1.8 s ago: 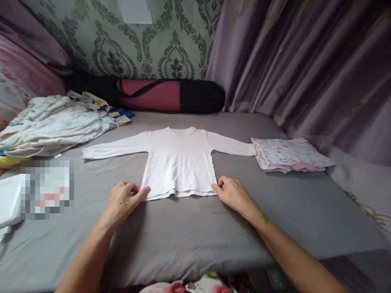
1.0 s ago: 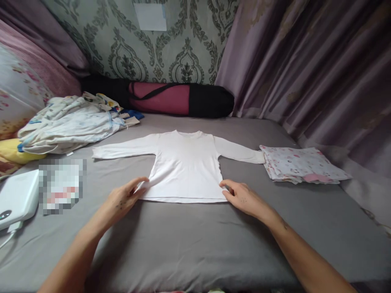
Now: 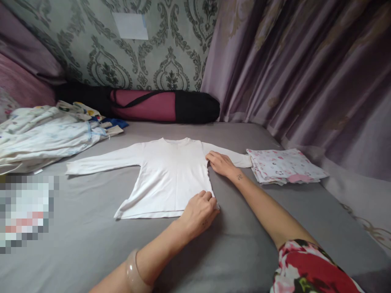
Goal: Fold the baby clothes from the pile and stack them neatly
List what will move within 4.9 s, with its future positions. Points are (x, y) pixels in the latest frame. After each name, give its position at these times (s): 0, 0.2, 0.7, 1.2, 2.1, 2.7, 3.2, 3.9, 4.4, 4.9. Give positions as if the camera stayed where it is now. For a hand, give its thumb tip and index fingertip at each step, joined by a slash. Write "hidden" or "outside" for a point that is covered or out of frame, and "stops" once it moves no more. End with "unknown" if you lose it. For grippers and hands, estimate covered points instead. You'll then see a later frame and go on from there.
left hand: (217, 211)/(213, 209) (216, 205)/(214, 211) (211, 197)/(210, 190) (229, 225)/(217, 198) (133, 165)/(137, 164) (131, 158)/(136, 159) (126, 161)/(136, 156) (156, 193)/(158, 171) (140, 202)/(147, 191) (163, 193)/(162, 177)
right hand: (213, 160)/(207, 162) (211, 160)/(208, 161) (208, 160)/(204, 161) (187, 166)/(190, 156) (161, 212)/(161, 217) (125, 208)/(125, 209) (128, 204)/(120, 209) (158, 190)/(158, 173) (169, 249)/(156, 240) (183, 189)/(183, 175)

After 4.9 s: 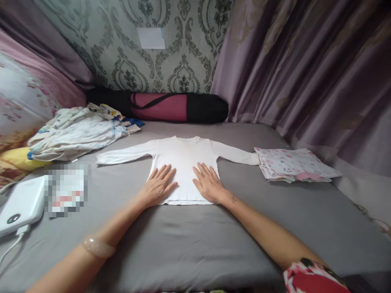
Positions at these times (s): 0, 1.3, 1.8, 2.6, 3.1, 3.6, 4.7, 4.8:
white long-sleeved baby shirt: (185, 168) (185, 168) (187, 173) (189, 171) (197, 168) (199, 165) (185, 167) (186, 167)
left hand: (176, 184)/(175, 170) (179, 144)/(176, 138) (179, 144)/(176, 139) (210, 150)/(212, 144) (217, 156)/(214, 143) (219, 157)/(214, 143) (183, 132)/(187, 140) (186, 136)/(185, 141)
right hand: (194, 181)/(193, 169) (191, 145)/(196, 138) (249, 149)/(245, 149) (251, 148)/(247, 147) (248, 132)/(250, 131) (235, 128)/(237, 127) (187, 137)/(186, 139) (199, 134)/(196, 135)

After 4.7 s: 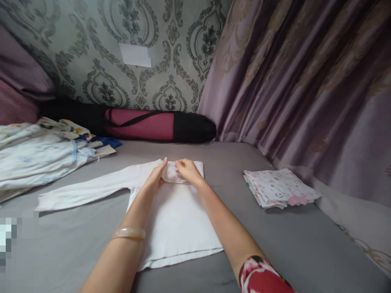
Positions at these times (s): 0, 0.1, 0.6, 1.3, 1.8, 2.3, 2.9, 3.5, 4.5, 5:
left hand: (170, 158)/(174, 166) (173, 163)/(172, 167) (164, 167)/(161, 166) (167, 169)/(169, 164) (164, 170)/(166, 165) (150, 163)/(153, 157) (129, 155)/(132, 149) (121, 153)/(121, 148) (64, 192)/(63, 188) (58, 193)/(55, 194)
right hand: (174, 162)/(173, 164) (188, 158)/(185, 159) (190, 170)/(195, 163) (185, 168)/(192, 160) (173, 174)/(175, 163) (156, 176)/(158, 166) (150, 170)/(153, 161) (169, 166)/(178, 157) (177, 169)/(181, 159) (150, 173)/(149, 165)

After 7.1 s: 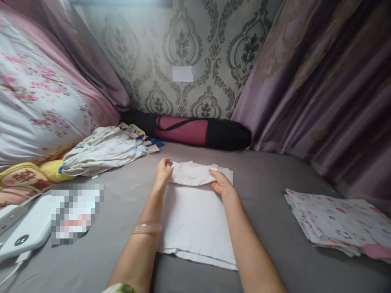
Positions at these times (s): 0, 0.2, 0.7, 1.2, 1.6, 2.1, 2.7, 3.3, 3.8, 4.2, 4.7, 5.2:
left hand: (169, 164)/(171, 159) (178, 171)/(178, 162) (175, 179)/(179, 165) (192, 175)/(196, 167) (192, 173)/(188, 167) (185, 171)/(178, 166) (171, 171)/(171, 167) (162, 165)/(163, 165) (160, 164)/(161, 165) (163, 165)/(163, 167) (173, 165)/(173, 165) (212, 193)/(214, 187)

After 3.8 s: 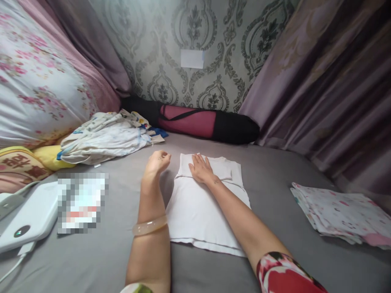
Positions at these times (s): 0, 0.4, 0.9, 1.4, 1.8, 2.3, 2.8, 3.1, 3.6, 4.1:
white long-sleeved baby shirt: (205, 198) (205, 198) (205, 198) (205, 198) (205, 198) (211, 197) (210, 197) (211, 192) (210, 178) (211, 171)
left hand: (170, 155)/(169, 156) (172, 156)/(171, 158) (184, 156)/(182, 157) (227, 185)/(226, 180) (202, 240)/(212, 221) (184, 247)/(190, 243) (169, 236)/(177, 230) (172, 215)/(170, 208) (179, 168)/(182, 166) (184, 155)/(185, 155)
right hand: (191, 164)/(194, 156) (179, 164)/(182, 155) (188, 166)/(188, 156) (221, 217)/(216, 198) (246, 284)/(226, 256) (264, 265)/(255, 258) (272, 256)/(260, 253) (271, 234)/(263, 228) (253, 180)/(249, 178) (246, 169)/(245, 167)

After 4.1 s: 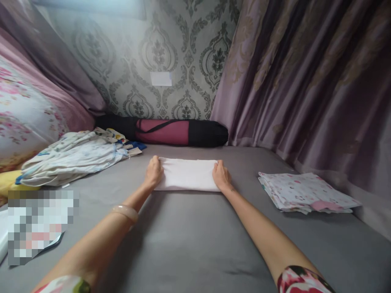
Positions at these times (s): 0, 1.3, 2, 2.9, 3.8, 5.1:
left hand: (159, 161)/(161, 161) (163, 162)/(160, 165) (157, 183)/(154, 177) (187, 181)/(186, 171) (190, 187)/(187, 170) (181, 170)/(179, 164)
right hand: (216, 165)/(217, 164) (214, 165)/(216, 167) (217, 184)/(219, 182) (189, 176)/(187, 168) (189, 176)/(187, 169) (190, 171)/(191, 164)

